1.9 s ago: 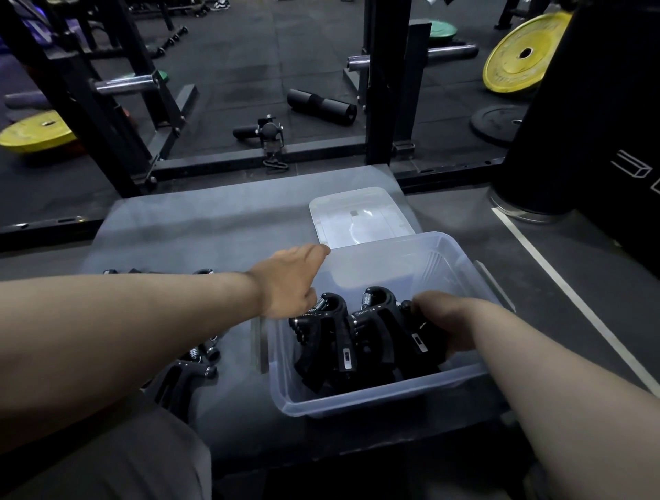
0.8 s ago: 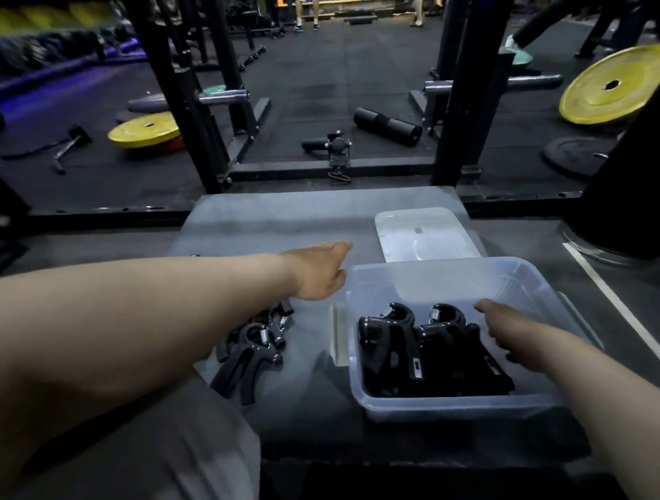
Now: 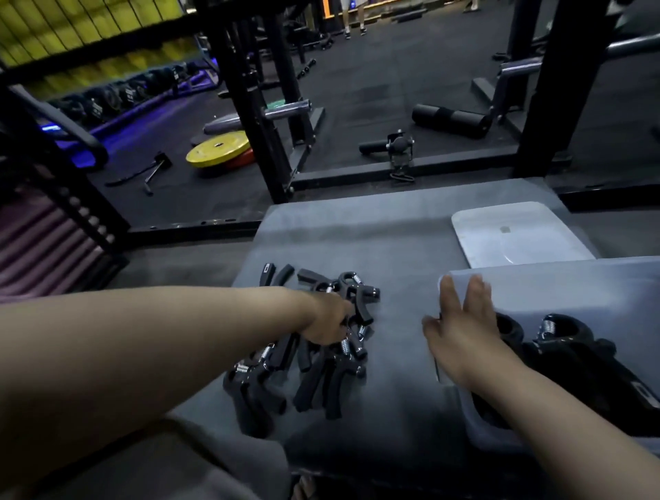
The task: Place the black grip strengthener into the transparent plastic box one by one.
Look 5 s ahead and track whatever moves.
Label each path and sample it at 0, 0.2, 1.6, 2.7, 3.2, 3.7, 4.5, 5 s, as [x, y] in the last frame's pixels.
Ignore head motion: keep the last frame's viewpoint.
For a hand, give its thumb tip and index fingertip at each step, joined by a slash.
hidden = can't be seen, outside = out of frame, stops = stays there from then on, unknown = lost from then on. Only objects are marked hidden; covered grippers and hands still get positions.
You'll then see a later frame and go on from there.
black grip strengthener: [349, 296] [353, 296] [506, 236] [631, 360] [634, 374] [640, 384] [651, 399] [649, 384]
left hand: [346, 329]/[344, 318] [342, 307]/[339, 301] [485, 224]/[479, 238] [492, 312]/[505, 290] [495, 312]/[505, 287] [496, 314]/[503, 289] [467, 301]/[481, 260] [449, 312]/[446, 269]
right hand: [428, 311]/[449, 272] [431, 312]/[447, 271] [525, 201]/[465, 234] [629, 363]/[615, 356] [645, 375]/[630, 386] outside/[650, 385] [637, 366]/[626, 374] [460, 303]/[457, 270]

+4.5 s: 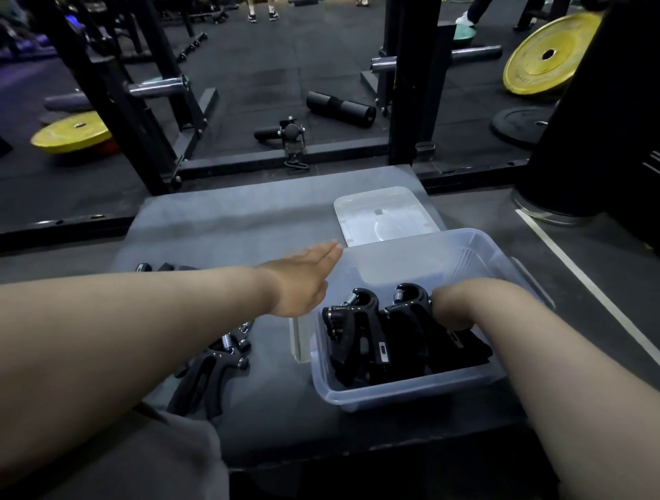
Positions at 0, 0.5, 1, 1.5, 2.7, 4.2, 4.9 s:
black grip strengthener: [209, 377] [209, 377] [209, 377] [209, 377] [220, 283] [486, 281] [464, 315]
left hand: [325, 281]/[338, 242] [310, 294]/[309, 253] [250, 315]/[239, 318] [205, 329]/[203, 310] [233, 251]/[221, 256] [313, 282]/[324, 245] [312, 284]/[324, 246]
right hand: [448, 317]/[444, 325] [315, 284]/[315, 253] [291, 299]/[301, 267] [285, 294]/[289, 266] [286, 298]/[283, 279] [482, 282]/[485, 285] [461, 307]/[465, 311]

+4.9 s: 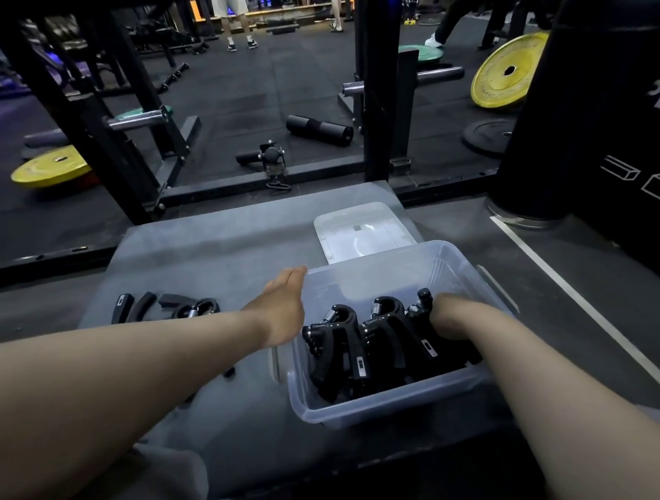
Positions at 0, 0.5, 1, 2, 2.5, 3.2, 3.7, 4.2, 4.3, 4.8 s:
left hand: [290, 304]/[301, 266] [293, 302]/[302, 265] [291, 302]/[300, 265] [314, 310]/[303, 270] stops
right hand: [434, 316]/[440, 320] [447, 331]/[438, 314] [459, 335]/[448, 337] [444, 344]/[443, 319] [446, 347]/[445, 326] [450, 342]/[451, 352] [452, 345]/[450, 334] [421, 320]/[421, 319] [424, 320]/[422, 318] [428, 316]/[429, 315]

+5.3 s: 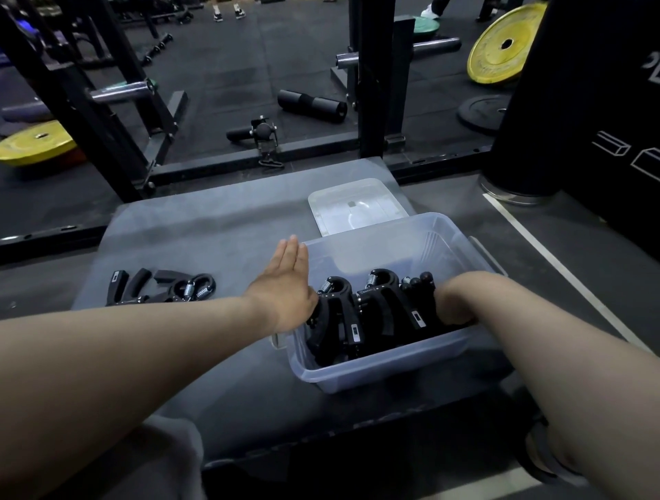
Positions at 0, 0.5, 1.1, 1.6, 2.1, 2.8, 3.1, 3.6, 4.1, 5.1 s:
black grip strengthener: [186, 283] [186, 283] [186, 283] [186, 283] [186, 283] [186, 283] [186, 283] [186, 283] [189, 286] [186, 224]
left hand: [308, 284]/[299, 242] [310, 283]/[300, 242] [308, 284]/[300, 241] [303, 282]/[298, 241] [285, 291]/[277, 255] [184, 267]/[182, 263] [176, 308]/[174, 294] [178, 311]/[179, 270] [172, 283]/[186, 273] [181, 214]/[165, 212]
right hand: [453, 311]/[448, 308] [445, 312]/[445, 316] [435, 316]/[433, 305] [421, 312]/[422, 310] [291, 296]/[286, 267] [254, 283]/[259, 253] [256, 289]/[256, 264] [261, 296]/[259, 274] [259, 298]/[258, 279] [259, 287]/[260, 268]

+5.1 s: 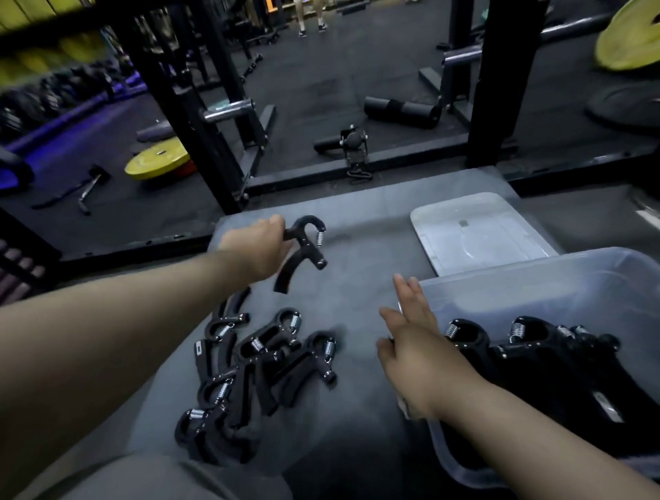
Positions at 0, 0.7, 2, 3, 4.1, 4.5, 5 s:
black grip strengthener: [297, 247] [431, 280] [467, 361] [458, 365] [474, 365] stops
left hand: [292, 237]/[276, 233] [444, 277]/[462, 316] [416, 328]/[404, 274] [419, 332]/[403, 273] [303, 347]/[305, 329] [308, 404]/[298, 369] [299, 407]/[309, 375]
right hand: [382, 331]/[378, 305] [435, 280]/[414, 296] [475, 333]/[474, 352] [477, 355]/[484, 332] [394, 355]/[392, 293] [382, 341]/[392, 298] [381, 346]/[389, 307]

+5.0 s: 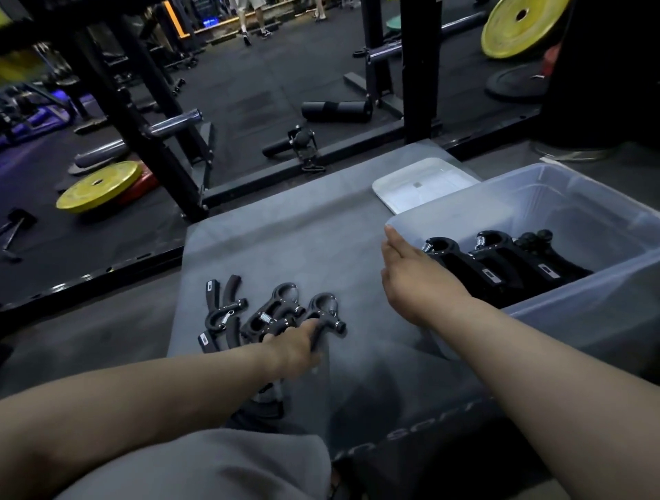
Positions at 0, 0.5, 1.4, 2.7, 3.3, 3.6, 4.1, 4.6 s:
black grip strengthener: [320, 320] [320, 315] [332, 255] [508, 248] [501, 256] [517, 254] stops
left hand: [321, 355]/[322, 330] [325, 333]/[328, 334] [332, 245]/[336, 253] [430, 259]/[428, 251] [426, 270]/[425, 266] [416, 247]/[415, 232] [293, 309]/[299, 305] [297, 317]/[284, 305]
right hand: [386, 267]/[384, 239] [386, 266]/[384, 238] [392, 272]/[384, 239] [540, 236]/[531, 246] [521, 236]/[509, 228] [424, 252]/[419, 232] [409, 272]/[399, 238] [399, 271]/[391, 234]

